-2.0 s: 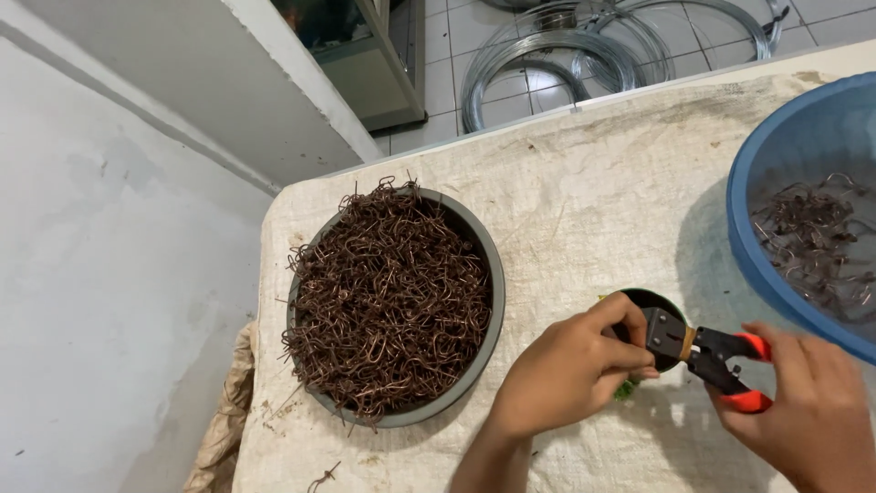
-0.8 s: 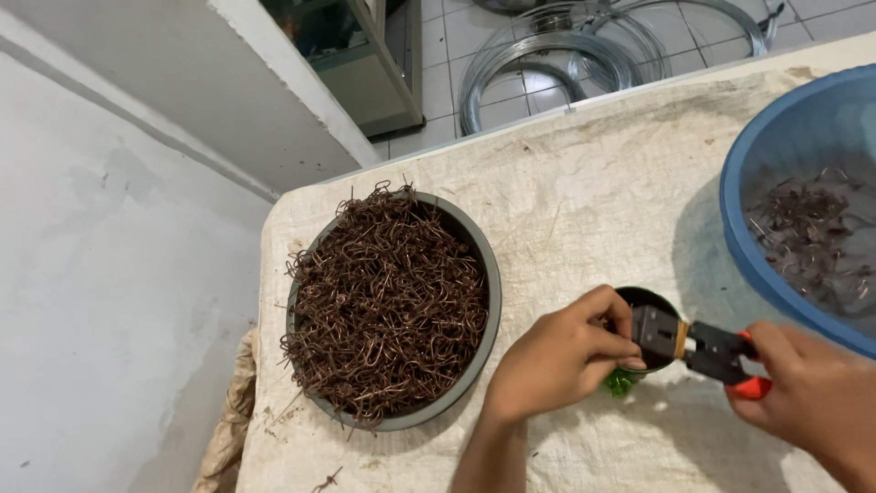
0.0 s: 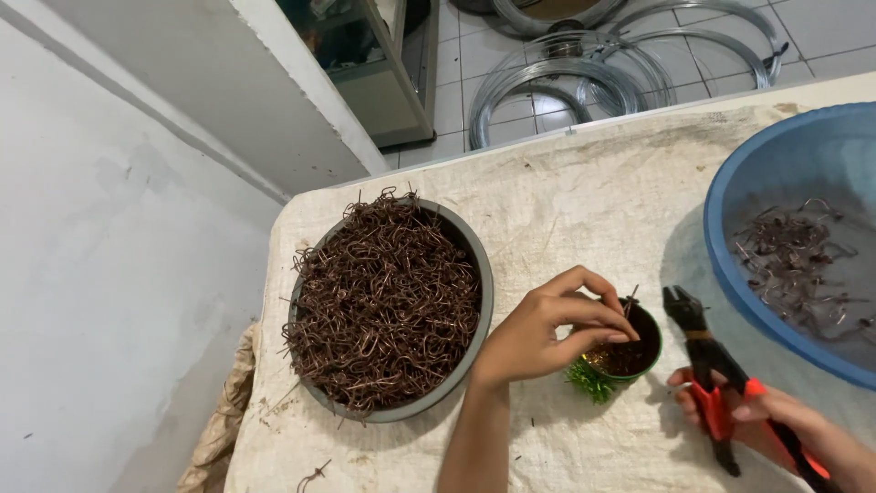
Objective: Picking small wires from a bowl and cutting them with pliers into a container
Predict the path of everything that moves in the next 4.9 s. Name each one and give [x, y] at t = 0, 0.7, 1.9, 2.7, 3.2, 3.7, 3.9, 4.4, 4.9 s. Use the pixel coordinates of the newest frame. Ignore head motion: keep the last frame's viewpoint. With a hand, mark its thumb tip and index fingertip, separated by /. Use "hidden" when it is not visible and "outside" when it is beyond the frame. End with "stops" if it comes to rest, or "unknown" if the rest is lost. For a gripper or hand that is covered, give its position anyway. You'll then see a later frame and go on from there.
black and orange cutting pliers: [713, 367] [728, 365] [718, 349] [738, 367] [733, 386] [728, 392] [724, 390] [745, 374] [747, 383]
small bent copper wire: hidden hidden hidden [553, 309] [587, 311] [612, 305] [602, 302] [640, 305] [650, 306]
left hand: [620, 337]/[634, 330] [756, 285]/[793, 235] [414, 249]/[419, 238] [565, 320]/[566, 310] [614, 331]/[597, 290] [621, 348]/[607, 295] [632, 348]/[611, 318] [624, 353]/[642, 339] [648, 342]/[647, 341]
right hand: [721, 400]/[674, 380] [762, 382]/[679, 371] [702, 365]/[668, 370] [732, 423]/[703, 362] [736, 448]/[725, 361] [729, 450]/[721, 365] [727, 452]/[720, 370] [737, 429]/[717, 366] [741, 415]/[731, 363]

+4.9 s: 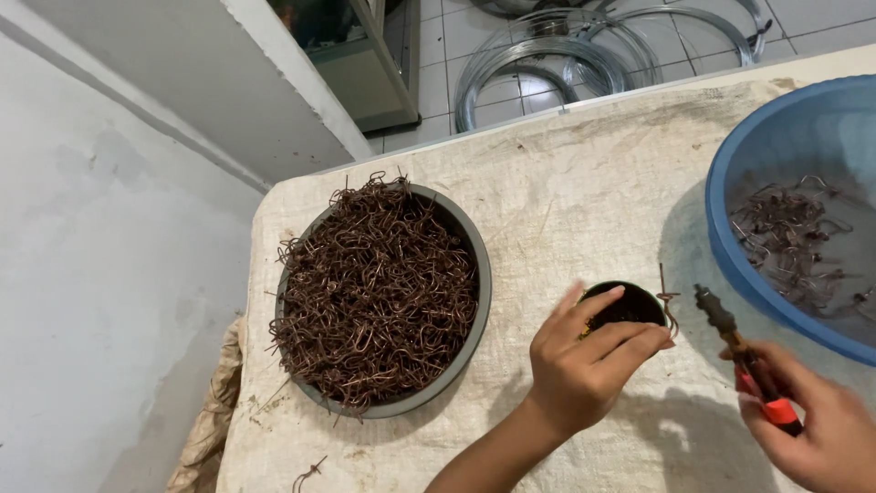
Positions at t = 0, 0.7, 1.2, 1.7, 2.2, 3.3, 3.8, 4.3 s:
black and orange cutting pliers: [751, 370] [731, 372] [719, 372] [707, 361] [707, 350] [719, 340] [713, 329] [706, 324]
small bent copper wire: [665, 299] [654, 313] [638, 326] [624, 334] [624, 333] hidden hidden hidden
left hand: [664, 336]/[662, 335] [662, 353]/[657, 354] [643, 358]/[646, 362] [626, 366]/[633, 361] [623, 367]/[632, 361] [803, 291]/[808, 272] [718, 309]/[726, 271] [423, 314]/[408, 292]
right hand: [746, 403]/[734, 350] [725, 421]/[728, 368] [717, 420]/[717, 370] [732, 398]/[727, 375] [737, 387]/[738, 357] [703, 361]/[693, 358] stops

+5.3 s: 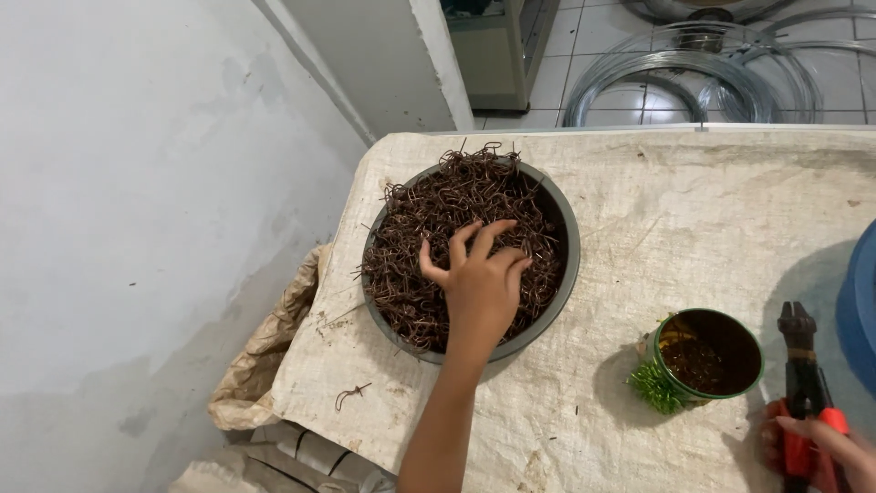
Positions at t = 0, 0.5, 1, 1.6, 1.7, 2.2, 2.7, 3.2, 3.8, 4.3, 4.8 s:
black and orange cutting pliers: [805, 389] [804, 389] [803, 389] [800, 389] [803, 390] [833, 445] [820, 448] [817, 455] [813, 454] [822, 455] [798, 424]
small bent copper wire: hidden [511, 216] [530, 206] [694, 291] [713, 297] [738, 349] [745, 379] [754, 378] [755, 375] [769, 379] [728, 363]
left hand: [528, 264]/[527, 265] [514, 241]/[509, 228] [531, 238]/[528, 221] [704, 312]/[690, 297] [719, 316]/[684, 283] [740, 349]/[758, 361] [774, 418]/[752, 398] [782, 399]/[788, 420] [775, 391]/[791, 425] [784, 413]/[802, 422] [738, 411]/[723, 398]
right hand: [779, 414]/[766, 410] [781, 416]/[769, 411] [780, 415]/[768, 410] [777, 416]/[769, 419] [779, 418]/[765, 422] [803, 484]/[802, 458] outside/[828, 441] outside/[815, 442] outside/[814, 453] outside/[830, 472] [812, 482]/[831, 416]

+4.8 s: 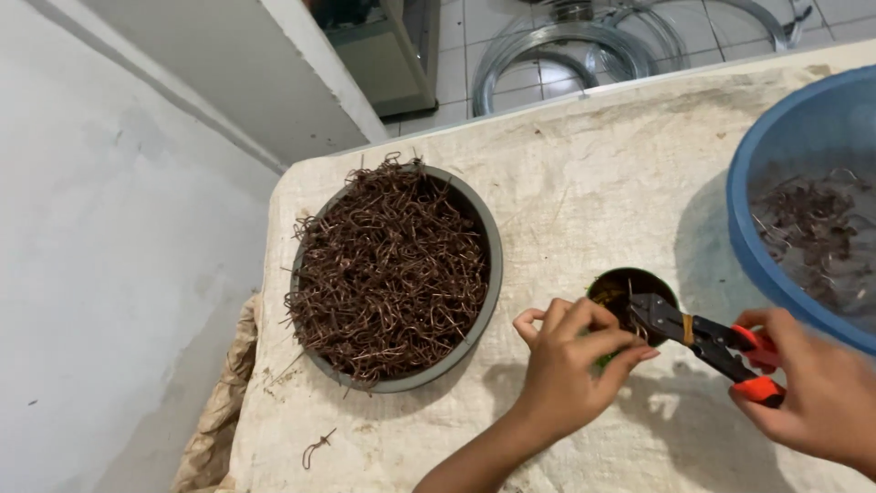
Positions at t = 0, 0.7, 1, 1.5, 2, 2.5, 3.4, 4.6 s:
small bent copper wire: [635, 315] [650, 329] [651, 328] [648, 330] [647, 317] [644, 313] [637, 309] [649, 316]
left hand: [652, 357]/[639, 347] [657, 363]/[658, 367] [656, 364]/[658, 368] [657, 373]/[654, 369] [651, 355]/[653, 357] [634, 342]/[641, 341] [646, 349]/[646, 350] [657, 362]/[650, 364]
right hand: [740, 394]/[740, 330] [768, 393]/[744, 319] [752, 401]/[740, 322] [727, 392]/[741, 337] [754, 382]/[761, 340] [734, 376]/[753, 351] [717, 378]/[732, 313] [728, 370]/[732, 303]

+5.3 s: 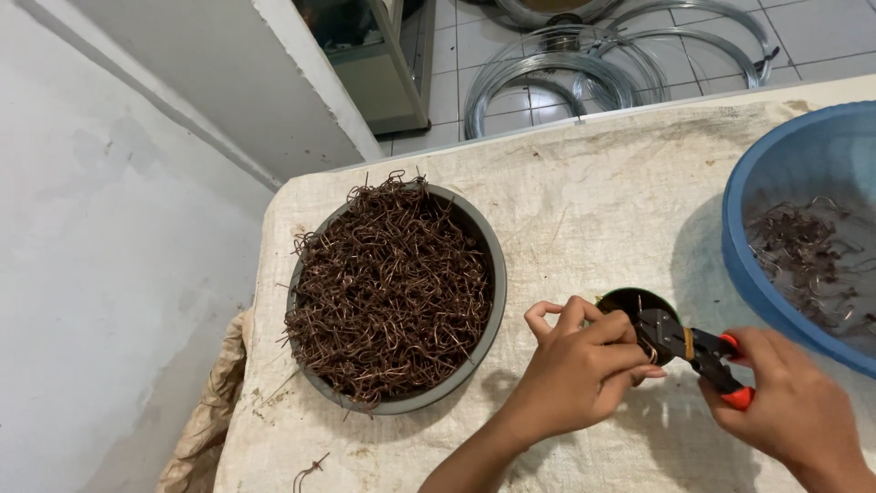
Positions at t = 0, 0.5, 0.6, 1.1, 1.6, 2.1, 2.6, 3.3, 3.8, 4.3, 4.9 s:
black and orange cutting pliers: [710, 356] [703, 350] [703, 345] [725, 339] [712, 333] [707, 341] [696, 318] [687, 322] [685, 329] [693, 332] [760, 329]
small bent copper wire: [643, 330] [640, 324] [635, 320] [627, 310] hidden hidden hidden hidden hidden hidden hidden
small bent copper wire: hidden hidden hidden hidden hidden hidden hidden hidden hidden [528, 249] [625, 278]
left hand: [647, 371]/[652, 378] [648, 361]/[646, 368] [648, 360]/[642, 362] [634, 346]/[639, 347] [759, 317]/[739, 305] [790, 304]/[775, 292] [512, 317]/[514, 304] [432, 254]/[437, 249] [441, 221]/[439, 225] [534, 269]/[535, 250] [622, 295]/[628, 280]
right hand: [713, 387]/[728, 341] [716, 369]/[725, 353] [716, 372]/[728, 355] [709, 363]/[724, 354] [690, 358]/[701, 348] [687, 364]/[698, 349] [686, 348]/[693, 320] [670, 351]/[689, 322] [667, 353]/[686, 323] [672, 362]/[701, 329] [743, 364]/[722, 332]

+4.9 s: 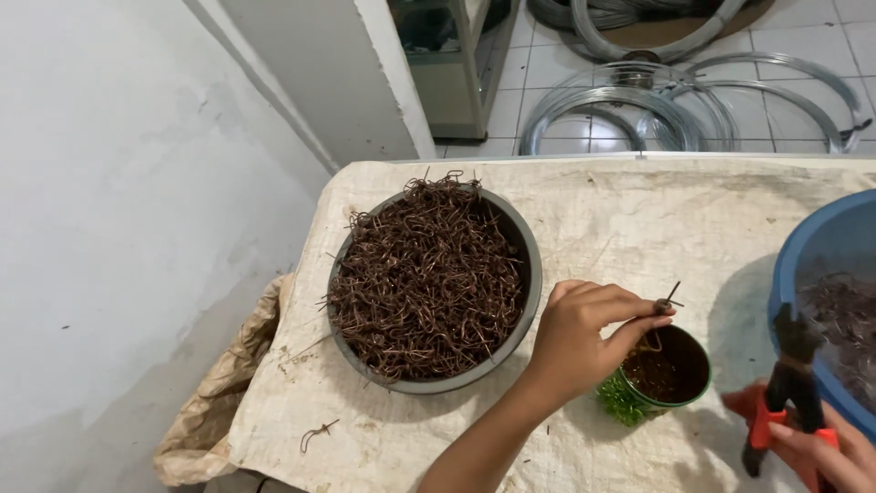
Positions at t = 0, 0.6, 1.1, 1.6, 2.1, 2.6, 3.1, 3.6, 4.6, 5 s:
black and orange cutting pliers: [794, 390] [833, 468] [816, 431] [751, 432] [750, 436] [748, 431] [760, 438] [739, 429] [758, 420] [749, 406]
small bent copper wire: [662, 310] [670, 326] [688, 343] stops
left hand: [656, 325]/[665, 312] [670, 346]/[669, 333] [686, 358]/[681, 356] [674, 351]/[676, 361] [667, 354]/[674, 358] [630, 352]/[664, 355] [635, 342]/[666, 351] [632, 337]/[669, 345] [666, 344]/[676, 348] [676, 339]/[678, 344]
right hand: [769, 421]/[752, 387] [762, 480]/[755, 466] [766, 469]/[774, 436] [752, 492]/[744, 467] outside/[721, 467] outside/[733, 456] outside/[747, 492] [721, 479]/[730, 474] [737, 431]/[742, 421] [734, 415]/[753, 420]

